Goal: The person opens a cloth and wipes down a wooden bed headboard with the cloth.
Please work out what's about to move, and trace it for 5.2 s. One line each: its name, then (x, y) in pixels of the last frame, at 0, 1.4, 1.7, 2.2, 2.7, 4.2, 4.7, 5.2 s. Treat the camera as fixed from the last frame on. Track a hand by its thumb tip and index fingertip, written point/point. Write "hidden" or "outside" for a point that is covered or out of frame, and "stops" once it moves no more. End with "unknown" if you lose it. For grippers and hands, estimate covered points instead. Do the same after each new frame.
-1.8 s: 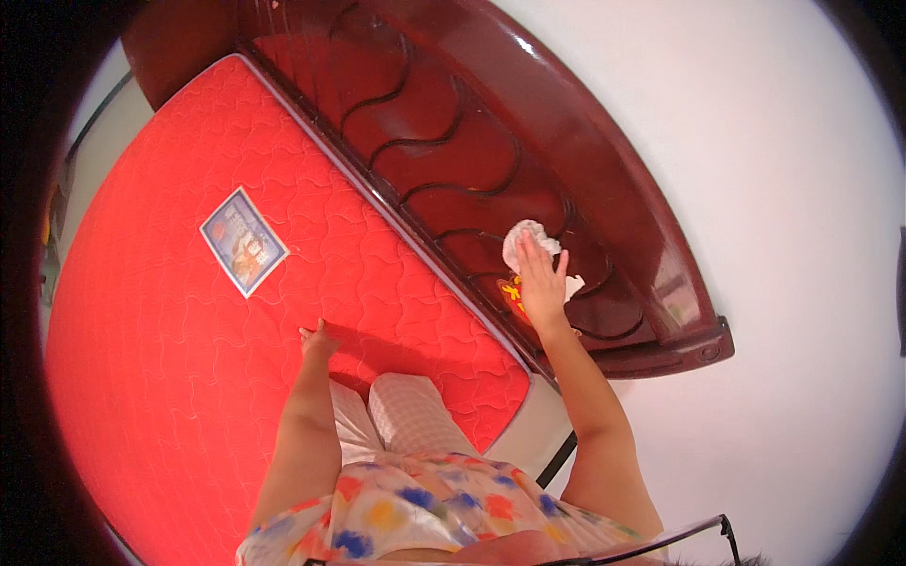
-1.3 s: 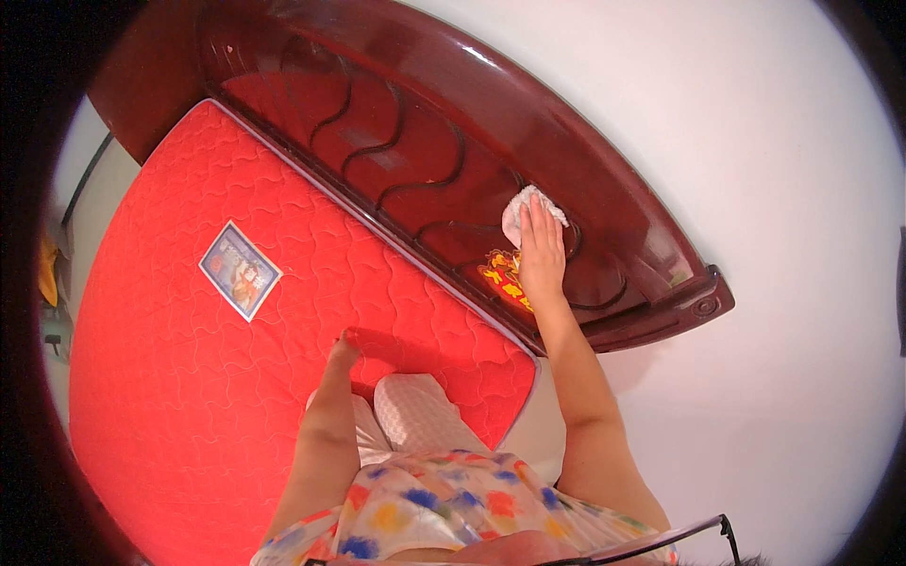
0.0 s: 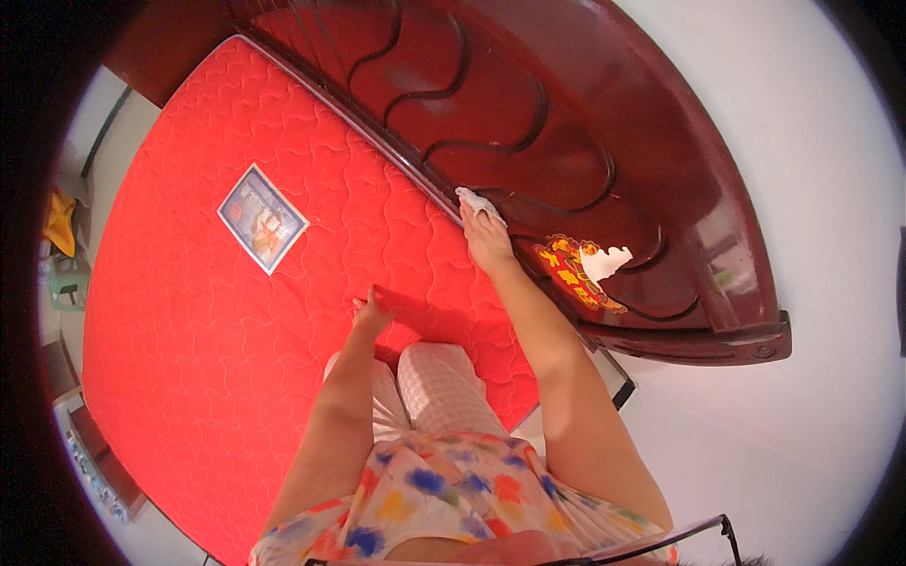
white cleaning cloth: (478, 205) (635, 247) (634, 273) (709, 154) outside (665, 173) (704, 214) (673, 167)
left hand: (399, 315)/(371, 285) (375, 289)/(359, 265) (383, 279)/(368, 258) (399, 265)/(387, 248) (341, 254)/(329, 241) (321, 269)/(317, 256) (396, 277)/(395, 261) (538, 266)/(535, 239)
right hand: (473, 230)/(468, 203) (621, 275)/(639, 243) (638, 291)/(639, 278) (641, 143)/(703, 120) outside (648, 204)/(640, 160) (651, 230)/(663, 182) (660, 205)/(657, 165)

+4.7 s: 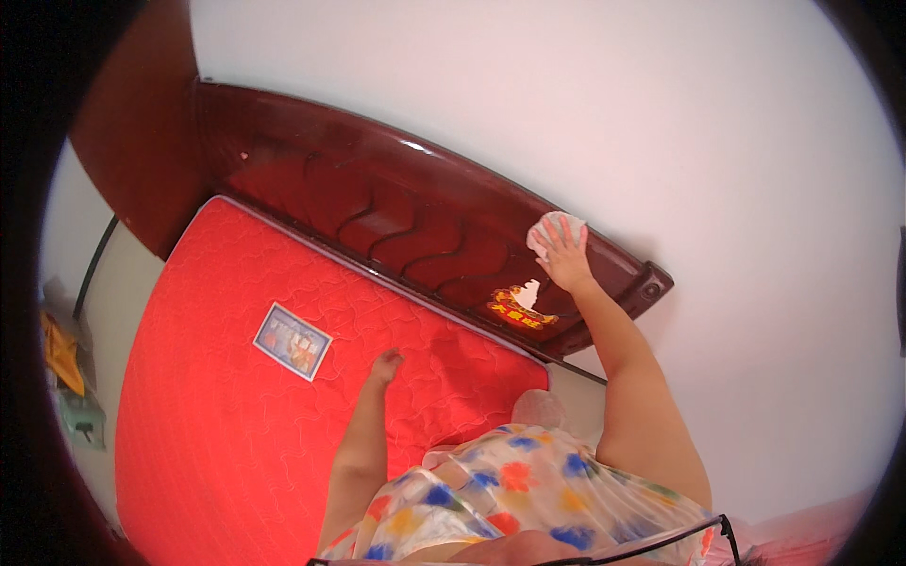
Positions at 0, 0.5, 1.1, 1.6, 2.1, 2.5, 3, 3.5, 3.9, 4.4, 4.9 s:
white cleaning cloth: (556, 233) (522, 221) (587, 257) (623, 265) (610, 285) (616, 287) (625, 276) (602, 264) (544, 280) (514, 322) (500, 273)
left hand: (395, 358)/(389, 350) (481, 311)/(473, 297) (559, 288)/(537, 256) (572, 290)/(547, 255) (549, 307)/(532, 282) (502, 409)/(476, 397) (480, 447)/(454, 441) (489, 459)/(465, 455) (490, 459)/(467, 458) (506, 474)/(487, 476) (505, 465)/(486, 467)
right hand: (532, 258)/(525, 230) (525, 243)/(513, 225) (590, 265)/(583, 254) (631, 273)/(621, 268) (608, 306)/(602, 290) (618, 305)/(611, 292) (623, 296)/(614, 280) (597, 282)/(588, 268) (544, 298)/(532, 285) (525, 330)/(512, 318) (501, 294)/(492, 275)

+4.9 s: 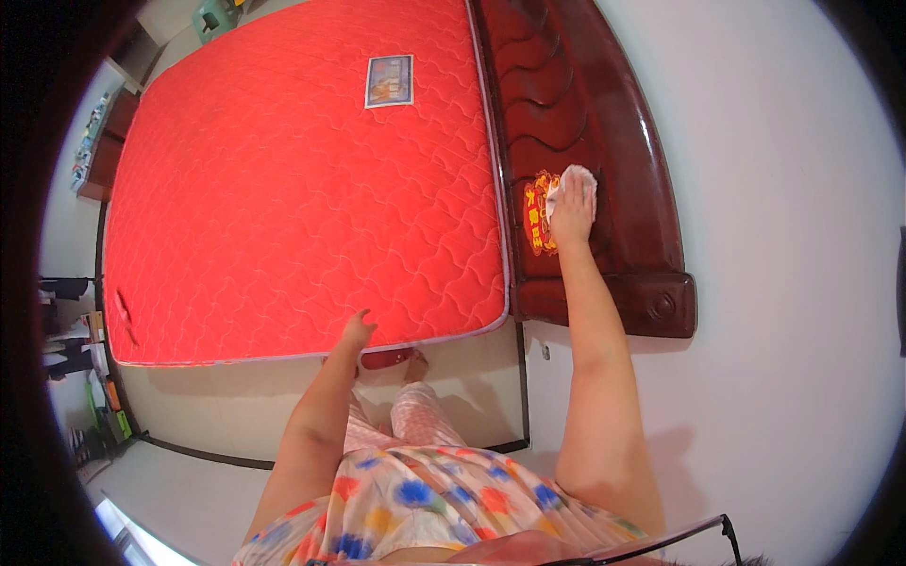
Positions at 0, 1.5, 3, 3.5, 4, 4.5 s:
white cleaning cloth: (573, 188) (565, 307) (651, 299) (560, 231) (512, 186) (503, 204)
left hand: (377, 326)/(367, 309) (382, 320)/(377, 303) (371, 301)/(375, 285) (370, 308)/(364, 284) (378, 315)/(356, 282) (375, 319)/(352, 285)
right hand: (555, 202)/(566, 182) (553, 320)/(556, 310) (622, 308)/(631, 287) (543, 246)/(546, 230) (499, 199)/(504, 182) (496, 214)/(500, 199)

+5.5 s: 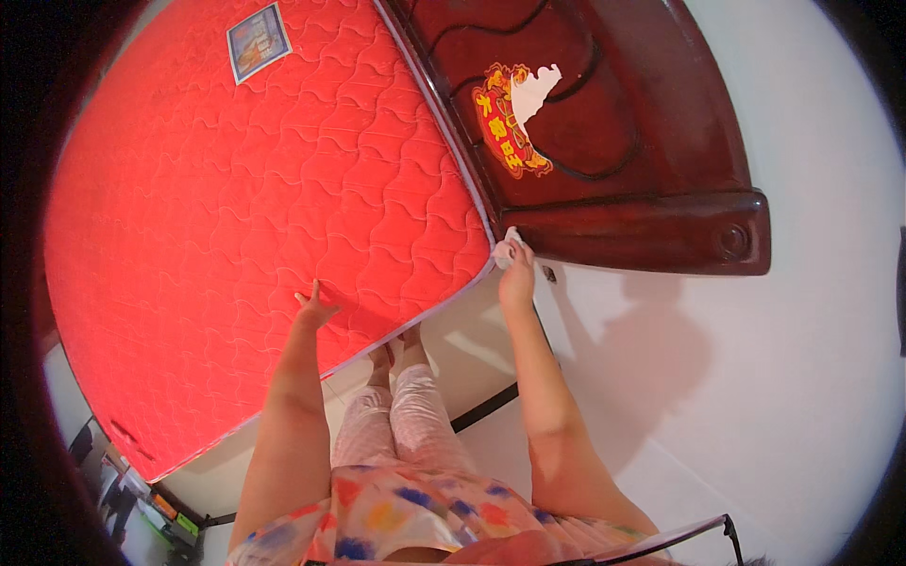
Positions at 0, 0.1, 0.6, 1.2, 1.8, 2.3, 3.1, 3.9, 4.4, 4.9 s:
white cleaning cloth: (507, 248) (542, 245) (577, 218) (512, 220) (547, 268) (699, 251) (516, 233) (488, 238) (552, 250) (738, 245)
left hand: (337, 320)/(335, 298) (333, 316)/(322, 292) (342, 314)/(321, 285) (349, 315)/(330, 289) (330, 322)/(313, 290) (372, 313)/(359, 295) (355, 322)/(346, 311) (376, 308)/(373, 291) (438, 287)/(439, 267) (523, 274)/(527, 251)
right hand: (514, 265)/(513, 240) (549, 284)/(549, 246) (558, 236)/(564, 205) (493, 236)/(498, 215) (521, 277)/(520, 272) (673, 269)/(689, 247) (501, 254)/(502, 247) (505, 234)/(500, 224) (555, 247)/(560, 238) (724, 254)/(740, 250)

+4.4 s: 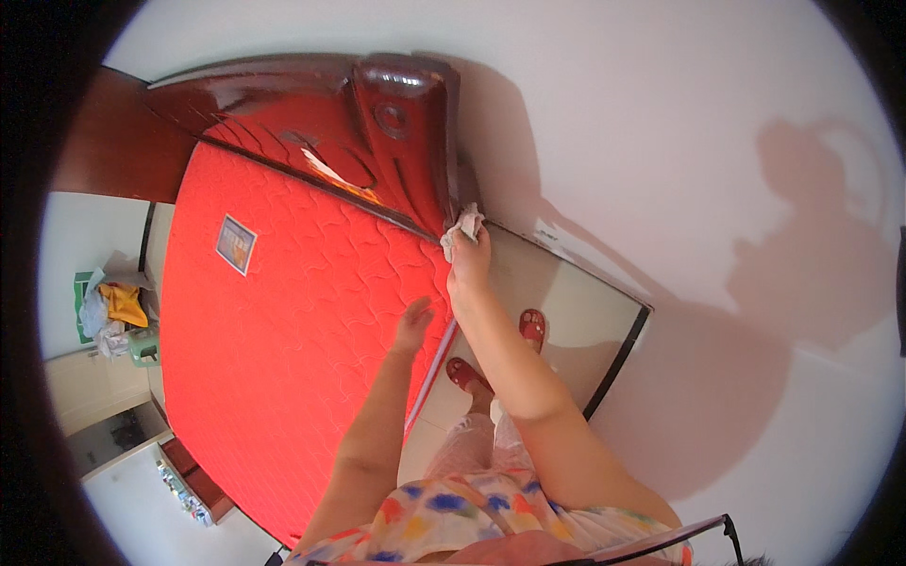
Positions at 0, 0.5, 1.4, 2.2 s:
white cleaning cloth: (462, 229) (458, 89) (404, 89) (303, 455)
left hand: (430, 313)/(427, 298) (433, 269)/(431, 249) (370, 328)/(369, 311) (318, 496)/(298, 490)
right hand: (456, 227)/(464, 214) (453, 114)/(467, 88) (399, 147)/(400, 140) (287, 453)/(287, 447)

